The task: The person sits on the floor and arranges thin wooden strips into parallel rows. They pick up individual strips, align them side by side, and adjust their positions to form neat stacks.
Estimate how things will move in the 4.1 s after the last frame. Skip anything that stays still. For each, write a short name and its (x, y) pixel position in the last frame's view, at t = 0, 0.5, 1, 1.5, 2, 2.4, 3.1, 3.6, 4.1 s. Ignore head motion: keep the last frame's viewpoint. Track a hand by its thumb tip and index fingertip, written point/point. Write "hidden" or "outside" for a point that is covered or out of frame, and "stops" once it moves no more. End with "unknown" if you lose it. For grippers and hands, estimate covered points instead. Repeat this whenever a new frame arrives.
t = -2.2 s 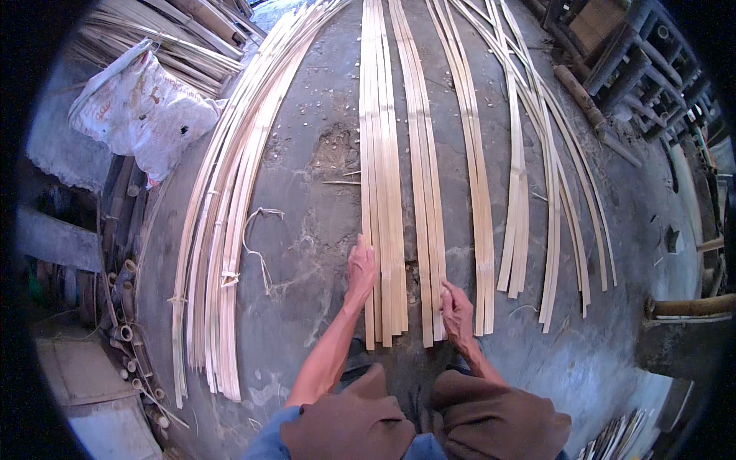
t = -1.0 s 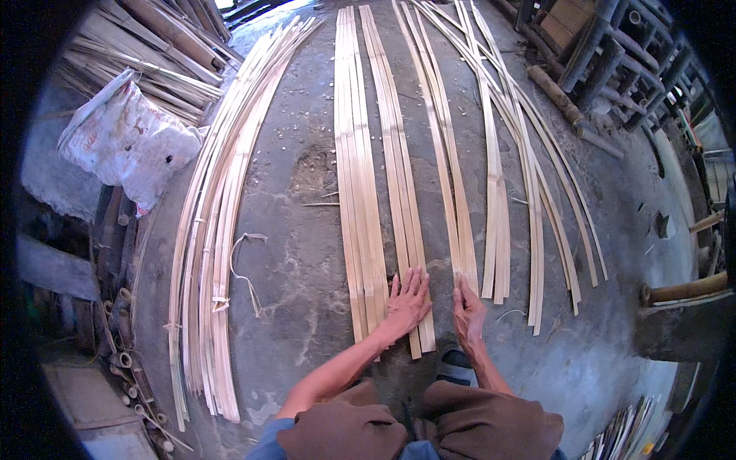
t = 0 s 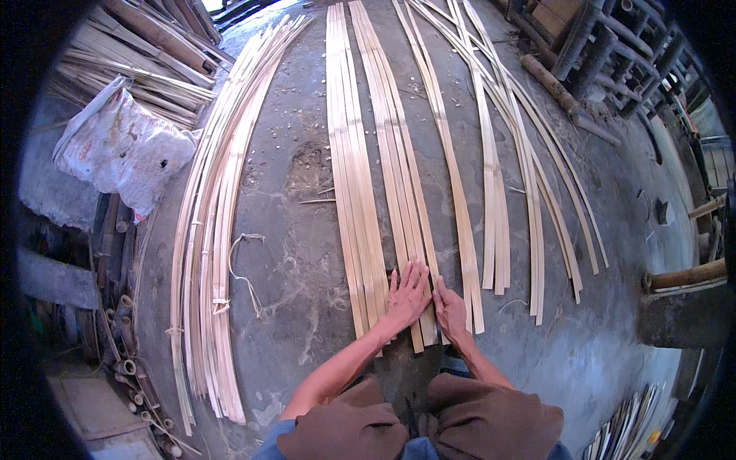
thin bamboo strip: (453, 176) (453, 176) (459, 184) (454, 168) (430, 176) (428, 179) (423, 175) stops
thin bamboo strip: hidden hidden hidden hidden (457, 178) (457, 178) (457, 178) (456, 174) (434, 176)
right hand: (435, 294)/(438, 277) (433, 296)/(436, 279) (463, 286)/(473, 268) (467, 291)/(477, 275) (445, 287)/(449, 271) (441, 292)/(445, 275) (467, 283)/(479, 267) (471, 282)/(480, 269) (457, 282)/(466, 264)

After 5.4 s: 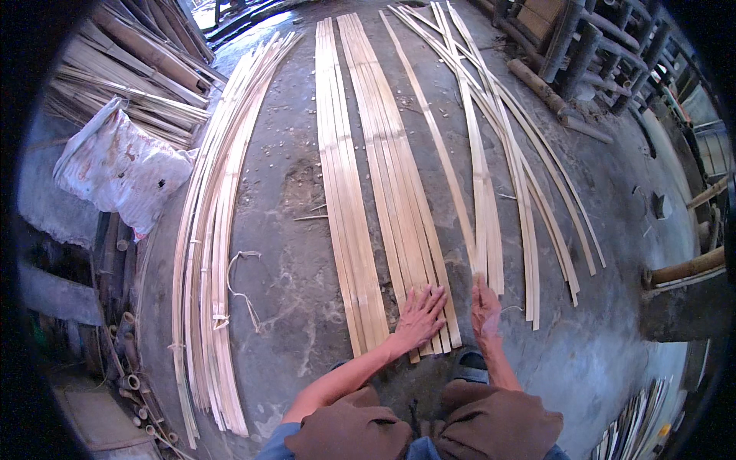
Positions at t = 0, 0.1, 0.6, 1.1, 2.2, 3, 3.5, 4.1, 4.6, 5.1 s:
thin bamboo strip: (453, 184) (446, 184) (430, 187) (429, 187) (417, 185) stops
thin bamboo strip: hidden hidden (380, 192) (380, 192) (375, 189) (374, 189) (375, 190) (371, 194) (380, 192) (361, 195)
right hand: (474, 290)/(479, 276) (472, 292)/(476, 279) (455, 293)/(460, 279) (457, 293)/(462, 278) (399, 310)/(405, 287) (400, 306)/(406, 282) (397, 307)/(408, 285) (391, 314)/(406, 287) (401, 301)/(408, 278) (384, 302)/(388, 280)

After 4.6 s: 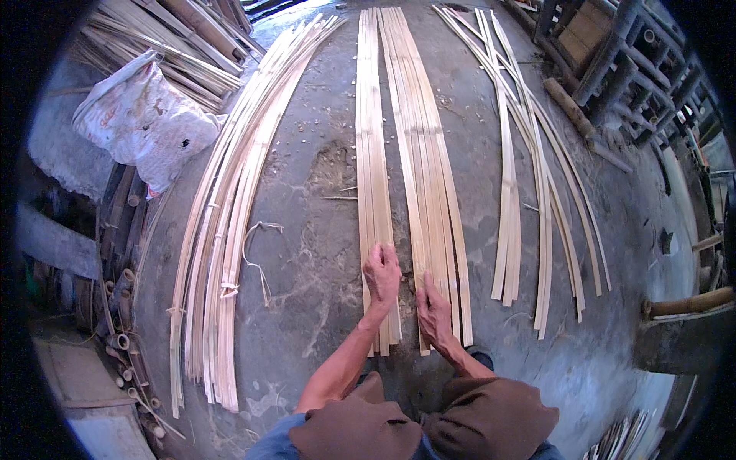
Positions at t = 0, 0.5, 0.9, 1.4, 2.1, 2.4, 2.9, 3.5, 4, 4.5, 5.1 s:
thin bamboo strip: (409, 184) (390, 185) (390, 186) (388, 185) (386, 182) (388, 183) (396, 182) (403, 183) (384, 184) (382, 186) (385, 177)
thin bamboo strip: (363, 184) (354, 184) (354, 186) (353, 184) (329, 180) stops
left hand: (389, 244)/(392, 258) (356, 254)/(356, 263) (357, 256)/(359, 266) (355, 255)/(361, 267) (327, 258)/(327, 261) (362, 269)/(354, 261) (384, 264)/(383, 266) (378, 251)/(384, 263) (353, 249)/(356, 257) (356, 251)/(358, 260) (389, 250)/(391, 259)
right hand: (419, 292)/(428, 271) (399, 292)/(406, 271) (396, 297)/(403, 275) (395, 302)/(402, 282) (388, 306)/(400, 275) (389, 301)/(406, 271) (398, 296)/(414, 270) (411, 289)/(420, 269) (391, 294)/(396, 273) (387, 302)/(392, 282) (398, 300)/(403, 275)

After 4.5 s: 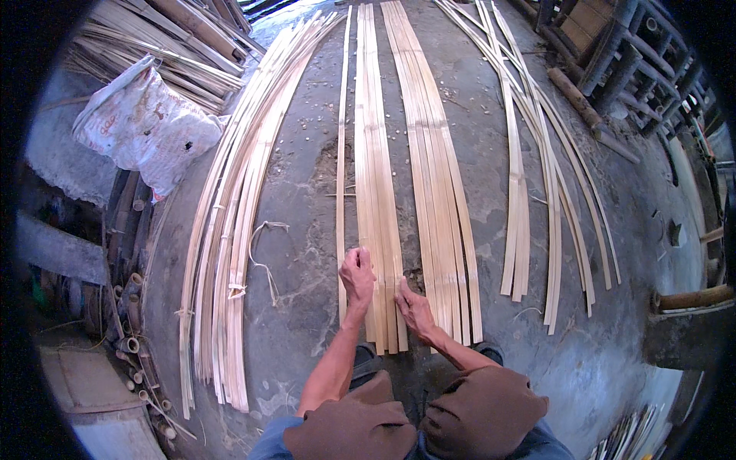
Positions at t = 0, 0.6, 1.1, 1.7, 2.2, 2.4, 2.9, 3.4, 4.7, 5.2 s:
thin bamboo strip: (340, 178) (340, 178) (340, 178) (340, 178) (344, 180) (347, 181) (353, 181) (358, 182) (364, 191) (365, 180)
left hand: (364, 247)/(366, 257) (398, 245)/(399, 255) (399, 258)/(401, 266) (351, 262)/(334, 249) (351, 254)/(344, 247) (355, 260)/(352, 263) (360, 270)/(357, 272) (366, 271)/(363, 269) (371, 259)/(367, 276) (408, 251)/(407, 264)
right hand: (397, 298)/(401, 277) (407, 296)/(412, 271) (410, 311)/(413, 284) (410, 311)/(413, 289) (410, 306)/(412, 284) (406, 313)/(404, 296) (408, 314)/(405, 304) (410, 313)/(407, 302) (406, 315)/(402, 297) (410, 308)/(417, 286)

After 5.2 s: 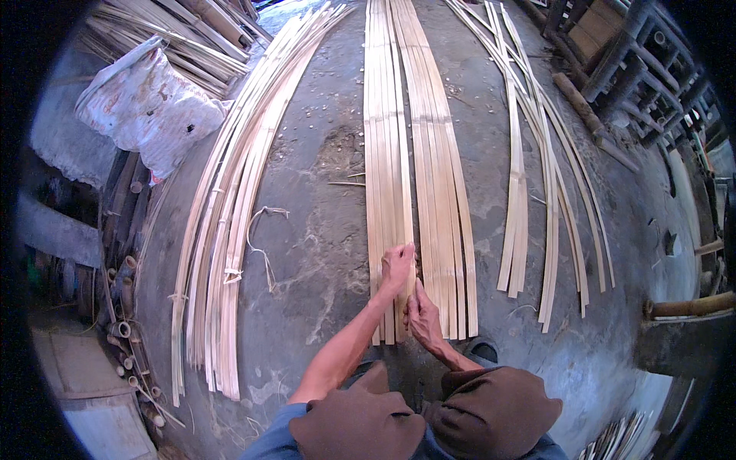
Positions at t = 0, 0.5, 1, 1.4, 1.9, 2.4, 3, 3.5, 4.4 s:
thin bamboo strip: (405, 170) (407, 171) (417, 172) (418, 173) (395, 165) (365, 171) (367, 173) (368, 171) (378, 170)
left hand: (411, 243)/(409, 256) (412, 257)/(406, 265) (425, 269)/(418, 277) (425, 266)/(417, 267) (404, 242)/(405, 246) (364, 253)/(361, 260) (370, 259)/(364, 262) (371, 247)/(370, 255) (377, 255)/(373, 258)
right hand: (410, 299)/(418, 278) (416, 299)/(424, 279) (425, 311)/(433, 291) (422, 309)/(431, 286) (413, 300)/(418, 275) (412, 311)/(410, 297) (412, 313)/(409, 302) (410, 309)/(405, 297) (377, 312)/(374, 302)

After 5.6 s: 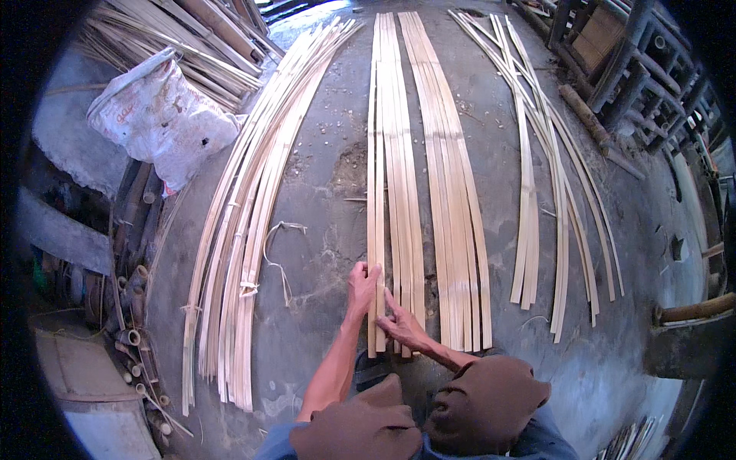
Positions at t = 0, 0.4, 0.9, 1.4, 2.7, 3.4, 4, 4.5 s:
thin bamboo strip: (379, 187) (384, 188) (418, 187) (426, 189) (434, 189) stops
thin bamboo strip: (371, 187) (371, 188) (384, 189) (386, 180) stops
left hand: (378, 265)/(374, 271) (373, 266)/(375, 274) (389, 270)/(390, 280) (388, 272)/(381, 270) (478, 310)/(482, 289) (475, 310)/(477, 285) (473, 305)/(475, 282) (458, 278)/(452, 261)
right hand: (377, 320)/(390, 289) (383, 312)/(391, 293) (421, 304)/(435, 279) (429, 310)/(441, 290) (487, 320)/(491, 308) (483, 311)/(490, 295) (488, 309)/(492, 295) (470, 313)/(477, 297)

